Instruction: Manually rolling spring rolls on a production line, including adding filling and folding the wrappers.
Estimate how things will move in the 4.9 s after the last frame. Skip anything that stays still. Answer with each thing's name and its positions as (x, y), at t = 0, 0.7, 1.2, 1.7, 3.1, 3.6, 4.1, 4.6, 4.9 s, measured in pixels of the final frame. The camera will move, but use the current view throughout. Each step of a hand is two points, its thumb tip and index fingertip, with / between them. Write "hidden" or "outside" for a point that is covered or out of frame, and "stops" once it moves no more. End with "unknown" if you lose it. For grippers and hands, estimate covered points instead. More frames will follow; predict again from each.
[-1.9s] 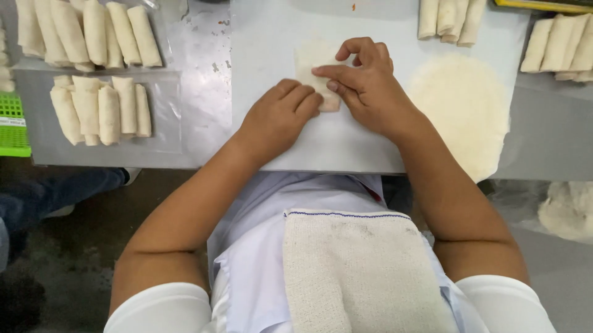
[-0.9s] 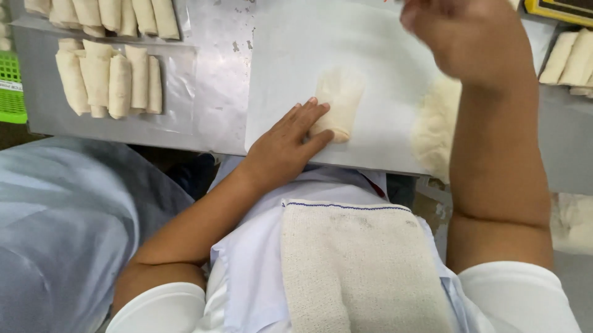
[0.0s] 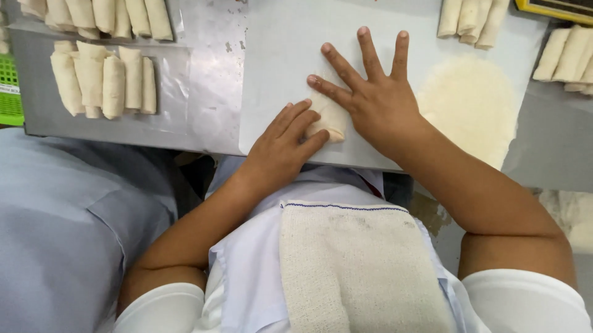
pale spring roll: (329, 111) (329, 114) (331, 112) (331, 106) (335, 92) (340, 77) (344, 60) (534, 30) (496, 32)
left hand: (313, 134)/(323, 135) (313, 139)/(326, 135) (323, 139)/(322, 130) (323, 120)/(324, 107) (322, 76)/(317, 78) (332, 55)/(325, 57) (335, 37)/(327, 42) (332, 107)/(334, 107) (335, 118)/(338, 116)
right hand: (339, 121)/(309, 78) (339, 110)/(306, 71) (330, 143)/(331, 134) (334, 122)/(337, 120) (349, 81)/(349, 88) (379, 43)/(372, 51) (358, 21)/(365, 33) (538, 22)/(551, 29) (503, 31)/(501, 22)

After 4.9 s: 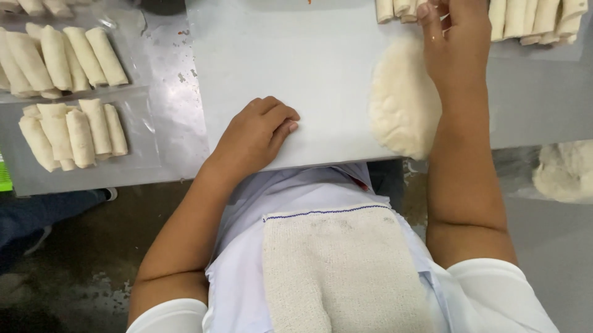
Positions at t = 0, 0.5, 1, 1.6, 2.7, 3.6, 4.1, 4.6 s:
stack of round wrappers: (410, 97) (428, 83) (411, 88) (410, 89) (419, 88) (428, 111) stops
thin spring roll wrapper: hidden hidden hidden (382, 119) (508, 84) (376, 88) (287, 102) (280, 98)
left hand: (291, 124)/(295, 121) (357, 119)/(357, 98) (359, 119)/(366, 97) (363, 117)/(369, 96) (352, 113)/(378, 72) (328, 137)/(358, 121) (274, 146)/(266, 132) (321, 146)/(324, 109)
right hand: (430, 6)/outside (395, 99)/(401, 98) (368, 127)/(375, 99) (387, 110)/(384, 119) (531, 97)/(512, 76) (426, 56)/(439, 57) (351, 94)/(345, 91) unknown

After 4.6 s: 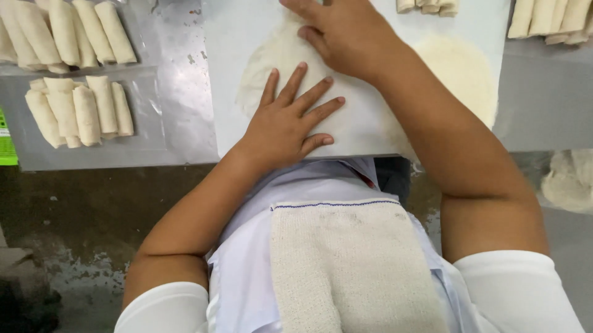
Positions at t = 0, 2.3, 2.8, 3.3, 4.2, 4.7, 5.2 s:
thin spring roll wrapper: (292, 81) (310, 82) (310, 82) (310, 82) (303, 80) (301, 86) (308, 72)
metal fork: hidden hidden hidden hidden (322, 122) (339, 65) hidden
portion of orange vegetable filling: hidden hidden hidden hidden (305, 116) (302, 120) (309, 102)
left hand: (330, 134)/(337, 96) outside outside outside (287, 143)/(292, 147) (280, 143)/(284, 151) (289, 101)/(291, 91)

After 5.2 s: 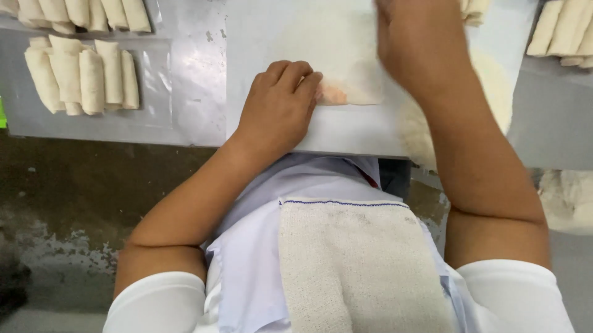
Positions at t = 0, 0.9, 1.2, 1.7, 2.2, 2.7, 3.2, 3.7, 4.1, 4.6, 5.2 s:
thin spring roll wrapper: (332, 65) (325, 73) (323, 66) (329, 61) (339, 66) (333, 65) (327, 71) (328, 57) (331, 55) (334, 104) (331, 105)
portion of orange vegetable filling: (330, 95) (322, 107) (322, 94) hidden hidden hidden hidden hidden hidden hidden hidden
left hand: (311, 92)/(314, 81) (296, 114)/(302, 103) (292, 89)/(288, 82) (290, 95)/(282, 91) (310, 107)/(315, 101) (311, 108)/(319, 100) (318, 97)/(315, 92) (316, 74)/(320, 70) (312, 63)/(325, 57) (320, 120)/(326, 109) (314, 115)/(323, 109)

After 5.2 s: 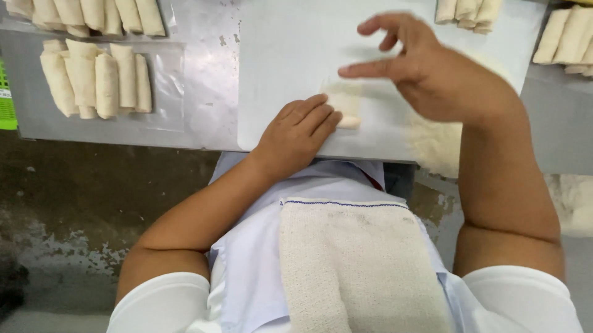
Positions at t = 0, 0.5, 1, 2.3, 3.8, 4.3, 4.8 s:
stack of round wrappers: (439, 134) (439, 134) (439, 134) (439, 134) (439, 134) (439, 134) (514, 113)
thin spring roll wrapper: (344, 111) (347, 121) (341, 110) (345, 92) hidden hidden hidden
left hand: (327, 121)/(337, 115) (331, 124)/(341, 117) (336, 126)/(338, 117) (335, 81)/(329, 83) (320, 93)/(316, 91) (322, 92)/(322, 92) (400, 134)/(399, 125)
right hand: (412, 67)/(345, 69) (346, 109)/(305, 83) (354, 125)/(350, 111) (371, 67)/(363, 50) unknown

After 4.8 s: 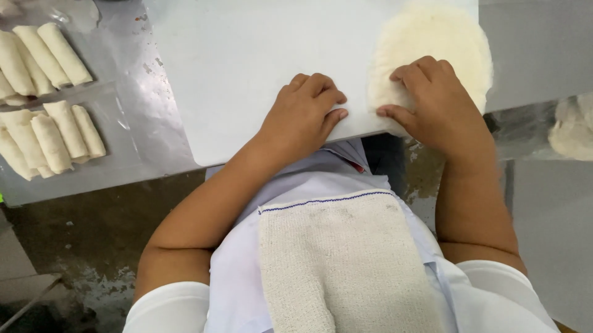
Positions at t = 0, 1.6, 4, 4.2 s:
stack of round wrappers: (431, 57) (424, 66) (296, 92) (296, 92)
thin spring roll wrapper: hidden outside (261, 83) (261, 83)
left hand: (344, 110)/(342, 101) (387, 82)/(386, 53) outside outside
right hand: (381, 113)/(395, 81) (589, 73)/outside unknown

